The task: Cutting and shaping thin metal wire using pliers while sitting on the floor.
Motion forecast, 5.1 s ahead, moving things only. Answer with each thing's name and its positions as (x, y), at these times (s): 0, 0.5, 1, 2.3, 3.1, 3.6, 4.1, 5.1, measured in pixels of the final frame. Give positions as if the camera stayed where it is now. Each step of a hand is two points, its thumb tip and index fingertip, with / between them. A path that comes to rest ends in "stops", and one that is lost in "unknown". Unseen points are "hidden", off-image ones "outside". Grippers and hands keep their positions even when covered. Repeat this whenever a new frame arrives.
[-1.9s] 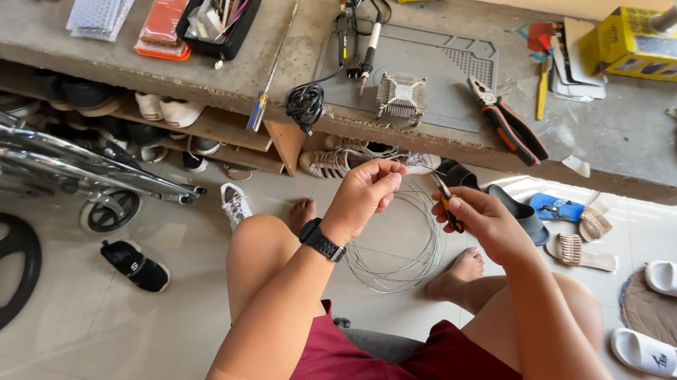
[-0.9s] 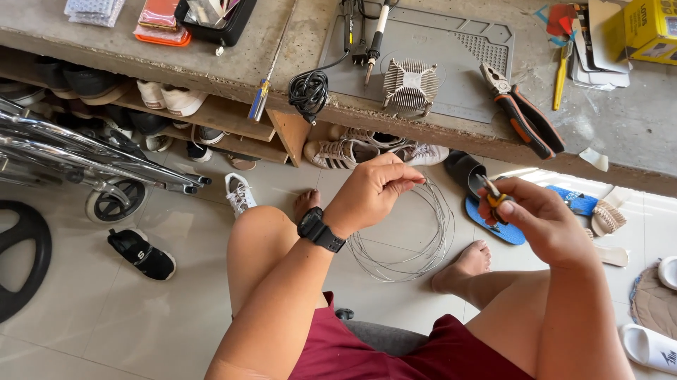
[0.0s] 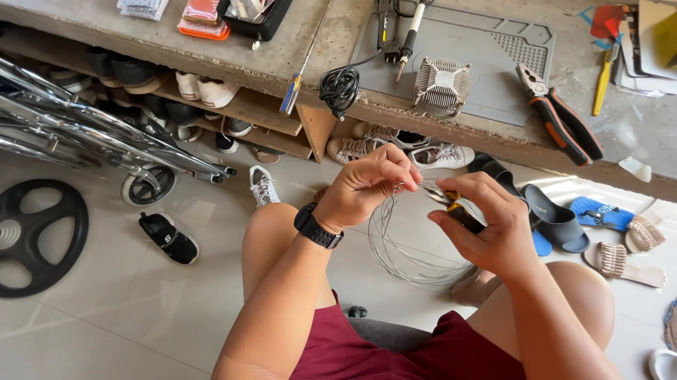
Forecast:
small yellow and black pliers: (453, 206) (455, 231) (495, 192) (513, 201) (507, 201) (503, 201) (532, 185) (438, 198)
length of thin metal wire: (389, 206) (442, 165) (463, 210) (483, 219) (483, 224) (479, 224) (483, 209) hidden
left hand: (407, 181)/(416, 190) (394, 135)/(404, 134) (416, 124)/(422, 124) (483, 195)/(486, 168) (460, 177)/(473, 176) (465, 176)/(474, 175) (464, 169)/(468, 161) (427, 159)/(444, 157)
right hand: (433, 217)/(439, 187) (438, 242)/(436, 212) (475, 210)/(480, 177) (503, 201)/(507, 184) (498, 202)/(498, 185) (500, 201)/(497, 186) (513, 189)/(525, 162) (527, 168)/(537, 149)

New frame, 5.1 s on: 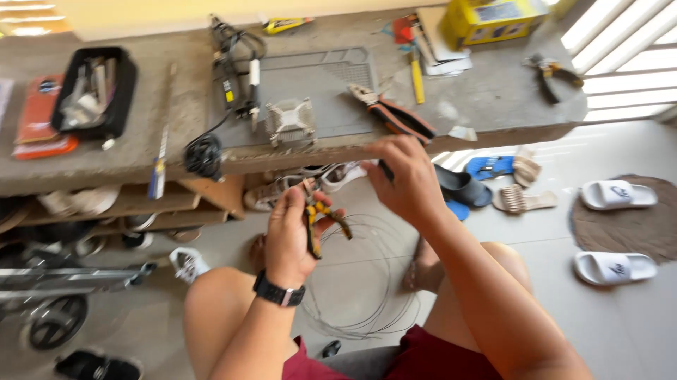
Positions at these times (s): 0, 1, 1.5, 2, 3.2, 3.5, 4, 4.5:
small yellow and black pliers: (317, 216) (341, 219) (309, 198) (309, 212) (289, 196) (281, 195) (275, 196) (265, 204)
large orange and black combination pliers: (391, 113) (354, 158) (306, 221) (334, 208) (369, 267) (374, 262) (367, 249) (370, 245)
length of thin metal wire: hidden hidden hidden (316, 241) (325, 183) (321, 182) (305, 172) (296, 168)
left hand: (292, 188)/(307, 181) (315, 187)/(332, 172) (298, 198)/(313, 185) (284, 187)/(299, 174) (257, 169)/(274, 152) (245, 170)/(264, 153) (240, 173)/(258, 154) (230, 181)/(252, 164)
right hand: (364, 166)/(362, 150) (374, 187)/(375, 150) (316, 251)/(320, 207) (332, 243)/(324, 212) (364, 271)/(363, 274) (370, 261)/(370, 264) (361, 250)/(362, 252) (363, 245)/(364, 245)

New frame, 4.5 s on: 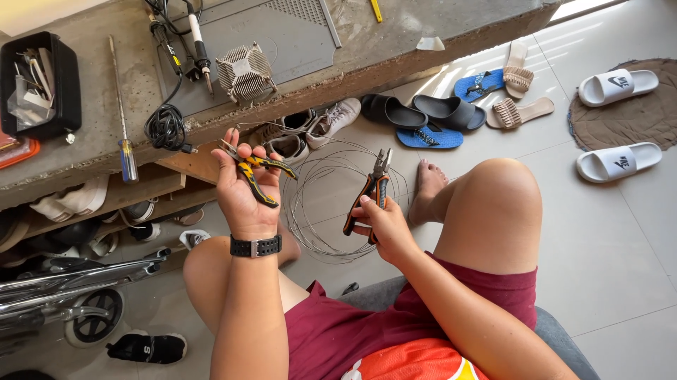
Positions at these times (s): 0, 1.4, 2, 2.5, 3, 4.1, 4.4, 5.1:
small yellow and black pliers: (252, 169) (266, 173) (266, 172) (265, 173) (268, 175) (290, 184) (292, 179) (314, 170)
large orange and black combination pliers: (370, 194) (379, 193) (372, 195) (377, 195) (384, 194) (409, 176) (401, 179) (402, 160)
length of thin metal wire: (275, 126) (295, 128) (295, 126) (291, 126) (295, 123) (315, 112) (320, 106) hidden
left hand: (210, 151)/(230, 130) (228, 153)/(249, 133) (226, 154)/(246, 132) (227, 156)/(245, 134) (229, 156)/(249, 135) (251, 160)/(275, 140) (253, 153)/(279, 138) (274, 145)/(301, 128)
right hand: (363, 195)/(366, 196) (373, 193)/(374, 194) (372, 194)/(370, 196) (375, 195)/(374, 194) (376, 194)/(380, 194) (395, 181)/(397, 184) (393, 181)/(391, 167) (397, 170)/(396, 163)

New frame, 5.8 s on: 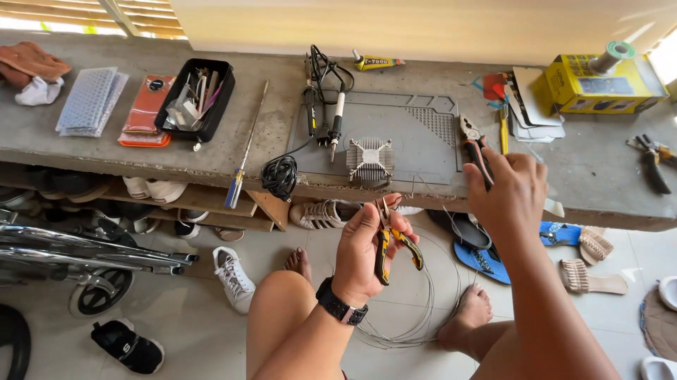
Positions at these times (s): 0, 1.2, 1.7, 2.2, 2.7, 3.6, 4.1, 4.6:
small yellow and black pliers: (391, 239) (481, 240) (451, 191) (451, 180) (436, 162) (437, 159) (432, 152) (425, 158)
length of thin metal wire: hidden (440, 214) (431, 130) (428, 133) (405, 144) (416, 130) (407, 131) (391, 123)
left hand: (368, 205)/(394, 195) (395, 179)/(419, 180) (401, 177)/(410, 192) (399, 167)/(411, 177) (392, 192)/(384, 149) (387, 183)/(386, 157) stops
right hand: (468, 167)/(487, 150) (459, 212)/(448, 200) (433, 158)/(428, 154) (425, 158)/(421, 155) (405, 155)/(403, 156) (406, 156)/(404, 158) (407, 155)/(407, 158) (406, 166)/(405, 168)

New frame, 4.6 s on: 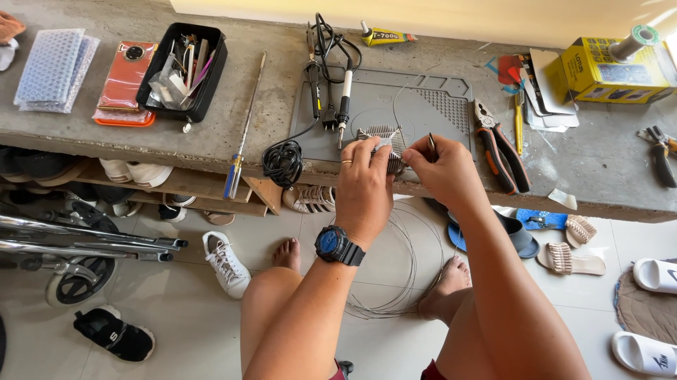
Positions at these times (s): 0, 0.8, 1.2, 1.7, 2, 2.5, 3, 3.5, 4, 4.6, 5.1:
small yellow and black pliers: (433, 149) (434, 154) (453, 160) (444, 164) (430, 170) (431, 170) (435, 171) (434, 171) (439, 166) stops
length of thin metal wire: (397, 108) (397, 102) (397, 99) (400, 97) (399, 97) (387, 97) (403, 98) (398, 97) (389, 90) (392, 85) (391, 81)
left hand: (390, 180)/(389, 147) (381, 181)/(384, 147) (371, 178)/(374, 153) (377, 178)/(387, 163) (381, 180)/(391, 166) (380, 182)/(389, 168) (380, 182)/(389, 167) (380, 180)/(389, 165) (359, 165)/(368, 146) (360, 167)/(371, 148) (360, 167)/(372, 150)
right hand: (412, 157)/(410, 159) (408, 158)/(410, 159) (431, 160)/(427, 159) (423, 166)/(417, 154) (416, 167)/(404, 152) (417, 167)/(402, 153) (421, 167)/(406, 153) (419, 169)/(405, 153) (427, 164)/(415, 150) stops

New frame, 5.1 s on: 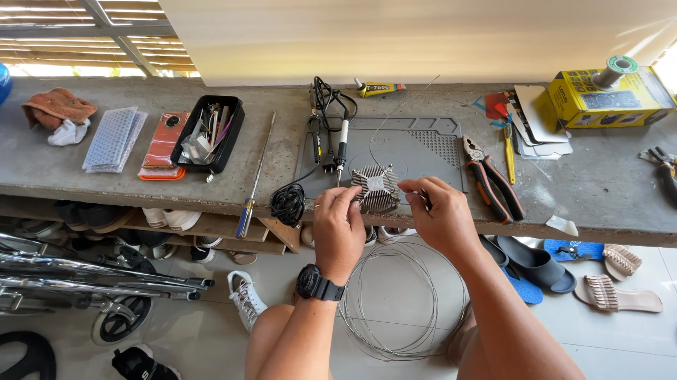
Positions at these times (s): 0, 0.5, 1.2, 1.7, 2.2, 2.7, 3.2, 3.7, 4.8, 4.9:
small yellow and black pliers: (425, 201) (427, 200) (426, 203) (427, 204) (423, 202) (422, 200) (438, 199) (426, 202) (452, 205) (447, 208)
length of thin metal wire: (374, 132) (378, 131) (378, 133) (378, 137) (403, 149) (380, 137) (390, 145) (379, 136) (398, 124) (396, 124)
left hand: (356, 204)/(364, 189) (359, 206)/(367, 192) (368, 210)/(376, 203) (387, 211)/(388, 197) (396, 208)/(397, 197) (397, 194)/(393, 191) (397, 197)/(393, 194) (398, 191)/(394, 189) (397, 204)/(404, 191) (394, 205)/(397, 190)

